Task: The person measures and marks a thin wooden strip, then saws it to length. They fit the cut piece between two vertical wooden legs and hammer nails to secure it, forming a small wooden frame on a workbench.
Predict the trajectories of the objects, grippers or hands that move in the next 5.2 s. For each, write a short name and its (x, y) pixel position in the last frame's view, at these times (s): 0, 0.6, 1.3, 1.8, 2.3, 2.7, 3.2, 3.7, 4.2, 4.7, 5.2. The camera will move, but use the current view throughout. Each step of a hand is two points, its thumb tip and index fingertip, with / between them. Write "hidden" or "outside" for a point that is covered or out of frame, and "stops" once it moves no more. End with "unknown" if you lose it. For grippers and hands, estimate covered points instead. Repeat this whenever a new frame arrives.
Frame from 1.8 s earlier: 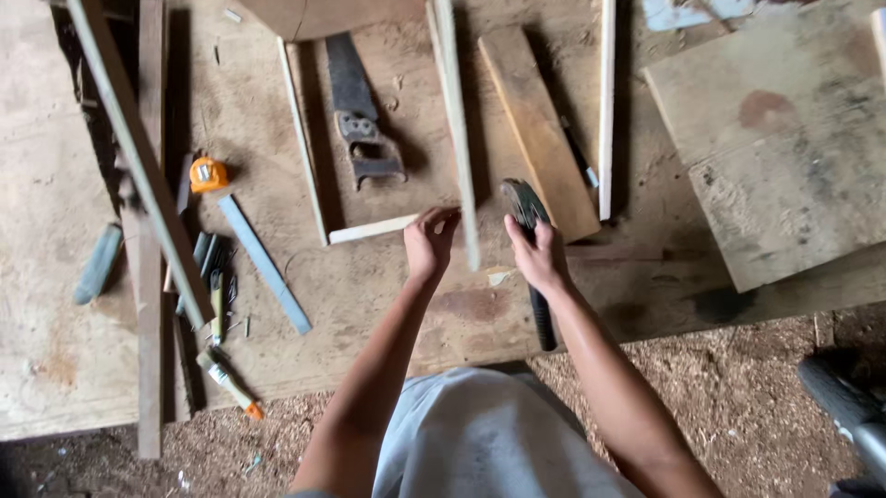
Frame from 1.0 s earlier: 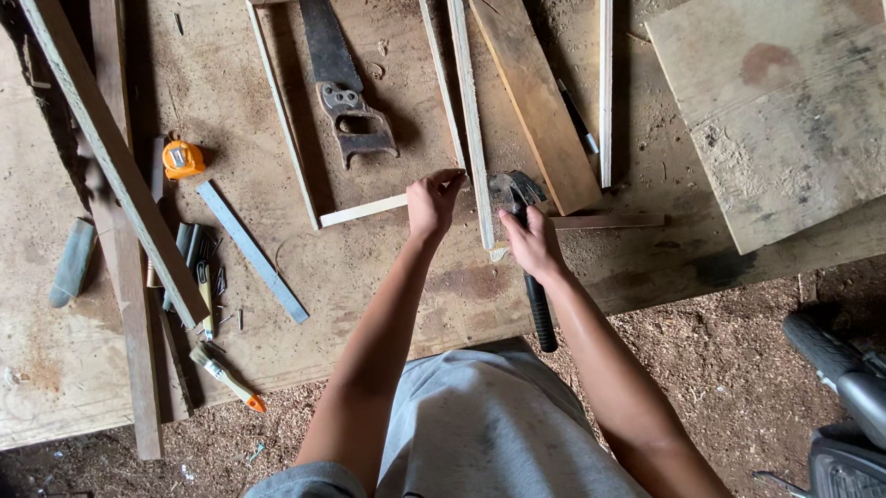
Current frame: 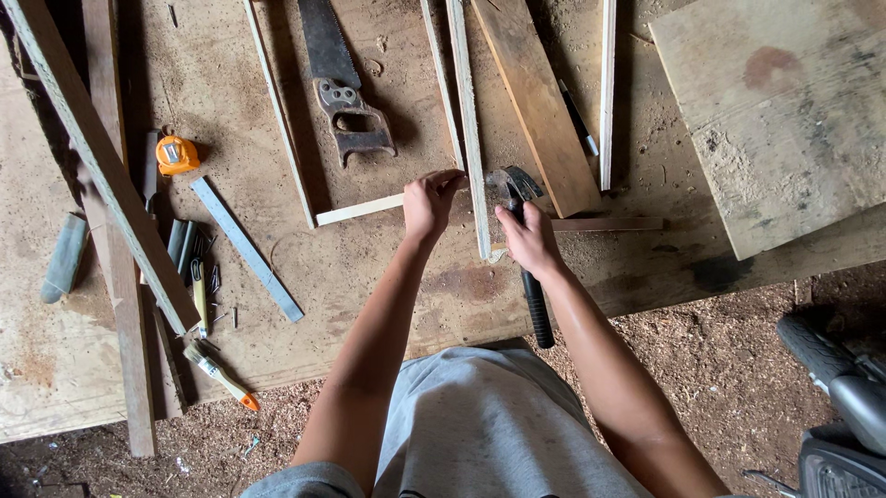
claw hammer with black handle: (527, 252) (529, 251) (527, 253) (523, 243) (511, 229) (505, 225) (505, 226) (510, 220) (525, 226) (534, 229) (537, 224)
left hand: (460, 177)/(460, 172) (461, 177)/(461, 172) (461, 178)/(462, 177) (466, 185)/(464, 182) (465, 185)/(464, 185) (461, 188)/(461, 186) (463, 188)/(461, 185) (463, 188)/(462, 186) (452, 182)/(444, 170) (454, 186)/(446, 189) (456, 185)/(443, 193)
right hand: (500, 211)/(508, 228) (501, 212)/(509, 229) (499, 214)/(508, 229) (493, 206)/(491, 208) (488, 196)/(492, 218) (480, 195)/(481, 203) (481, 199)/(492, 223) (482, 199)/(481, 205) (500, 207)/(502, 212) (510, 206)/(511, 211) (515, 202)/(518, 208)

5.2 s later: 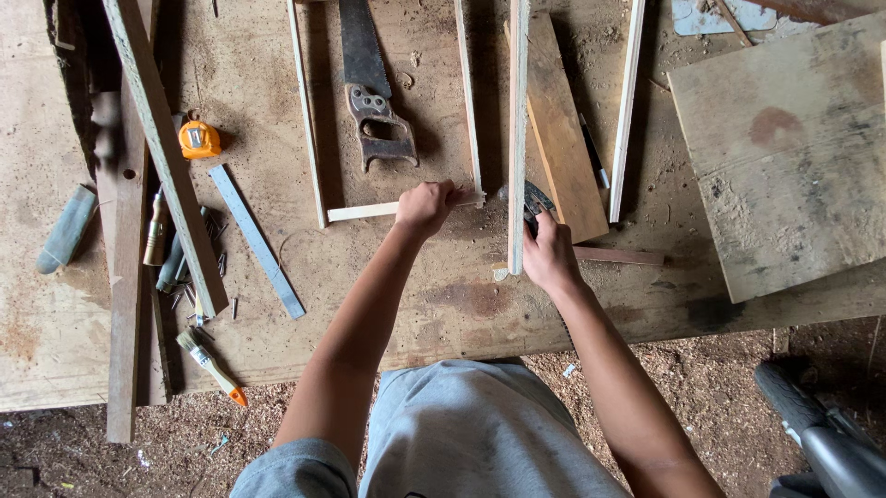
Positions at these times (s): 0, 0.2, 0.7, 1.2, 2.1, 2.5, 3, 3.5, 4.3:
claw hammer with black handle: (541, 241) (540, 238) (521, 237) (525, 237) (540, 234) (530, 234) (539, 232) (515, 230) (550, 237)
right hand: (523, 217)/(524, 223) (518, 215)/(518, 220) (499, 212)/(504, 232) (506, 211)/(508, 226) (506, 204)/(501, 214) (496, 206)/(498, 226) (499, 210)/(501, 229) (500, 205)/(502, 206) (503, 205)/(510, 192)

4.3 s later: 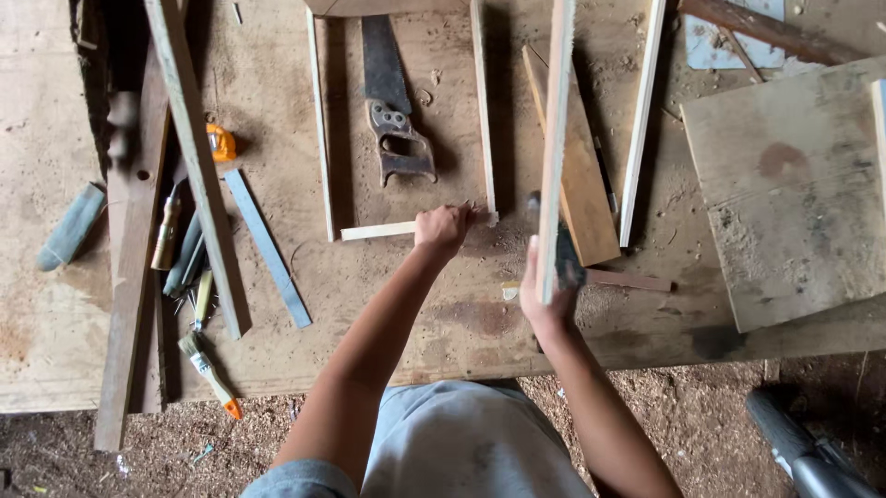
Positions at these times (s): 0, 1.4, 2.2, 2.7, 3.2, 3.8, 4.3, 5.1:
claw hammer with black handle: (561, 263) (559, 291) (560, 266) (559, 260) (544, 258) (542, 262) (537, 264) (586, 274)
right hand: (517, 229)/(523, 216) (531, 249)/(540, 241) (522, 224)/(524, 229) (523, 221)/(527, 224) (525, 229)/(526, 240) (524, 230)/(527, 228) (513, 223)/(520, 222) (554, 232)/(555, 227)

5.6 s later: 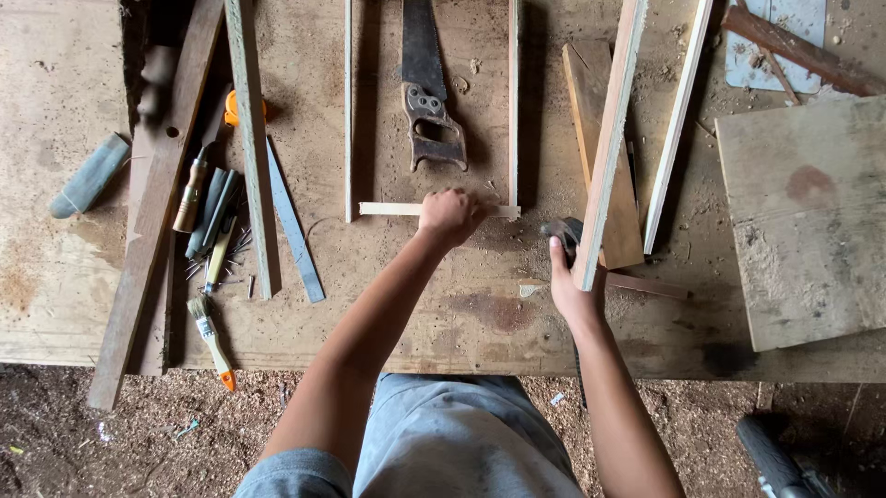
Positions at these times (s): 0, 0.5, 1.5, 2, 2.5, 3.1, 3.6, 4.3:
claw hammer with black handle: (573, 284) (561, 276) (548, 285) stops
short thin wooden strip: (440, 210) (428, 213) (426, 207) (434, 209) (427, 206) (418, 209) (418, 216) (425, 216)
left hand: (494, 210)/(474, 208) (488, 225)/(478, 196) (501, 230)/(480, 191) (462, 223)/(449, 200) (362, 231)/(344, 222) (338, 225)/(331, 214) (340, 228)/(335, 211) (347, 225)/(342, 219)
right hand: (554, 242)/(565, 235) (543, 250)/(552, 241) (497, 195)/(506, 205) (528, 209)/(533, 219) (413, 237)/(418, 229) (370, 217)/(366, 203) (371, 222)/(366, 215) (373, 222)/(365, 213)

